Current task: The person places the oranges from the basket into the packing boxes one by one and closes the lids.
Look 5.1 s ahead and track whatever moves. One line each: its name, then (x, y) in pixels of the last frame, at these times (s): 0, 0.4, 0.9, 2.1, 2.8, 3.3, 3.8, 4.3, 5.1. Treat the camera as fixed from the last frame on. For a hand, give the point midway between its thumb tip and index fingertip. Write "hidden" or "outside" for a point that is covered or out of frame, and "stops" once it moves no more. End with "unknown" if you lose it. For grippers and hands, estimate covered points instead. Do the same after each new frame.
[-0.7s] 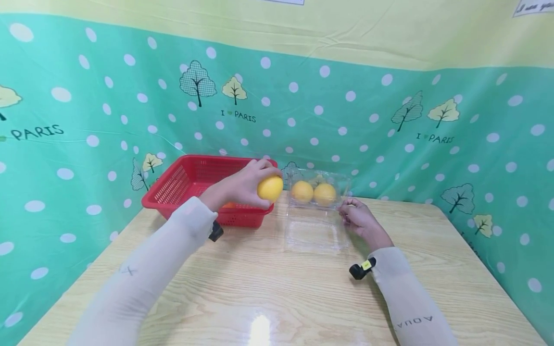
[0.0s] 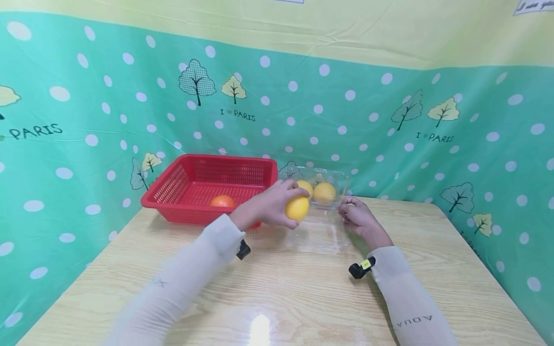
yellow orange: (297, 208) (306, 218) (304, 226) (300, 224) stops
dark reddish orange: (222, 203) (222, 203) (222, 203) (222, 203) (226, 199) (228, 197) (229, 194) (235, 186) (274, 187)
left hand: (300, 212) (309, 221) (307, 228) (277, 200) (234, 194) (230, 201) (230, 203) (238, 190) (279, 191)

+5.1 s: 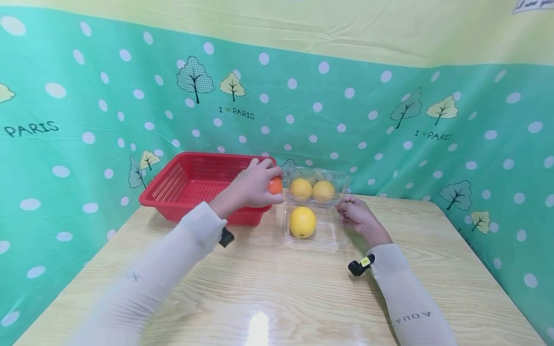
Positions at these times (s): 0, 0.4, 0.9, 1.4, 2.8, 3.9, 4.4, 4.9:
dark reddish orange: (274, 185) (302, 199) (328, 210) (335, 220) (334, 225) (328, 224) stops
clear plastic clamshell box: (315, 214) (317, 215) (324, 235) (320, 241) (318, 202) (318, 235) (316, 214) (315, 212)
left hand: (279, 190) (308, 204) (335, 213) (341, 218) (338, 224) (337, 207) (318, 187) (294, 169)

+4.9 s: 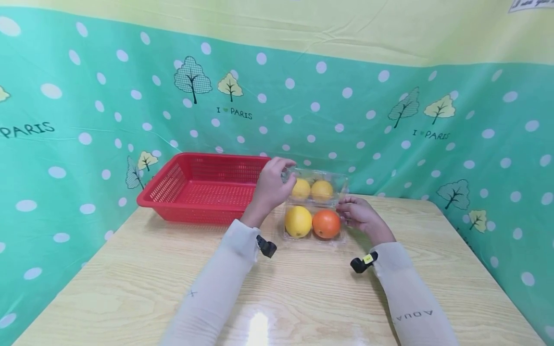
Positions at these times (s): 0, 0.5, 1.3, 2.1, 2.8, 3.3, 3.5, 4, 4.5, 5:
clear plastic clamshell box: (313, 211) (313, 212) (313, 212) (313, 217) (313, 222) stops
left hand: (292, 169) (290, 171) (290, 175) (291, 198) (285, 230) (284, 240) stops
right hand: (335, 206) (336, 206) (347, 183) (348, 206) (346, 240) (345, 246) stops

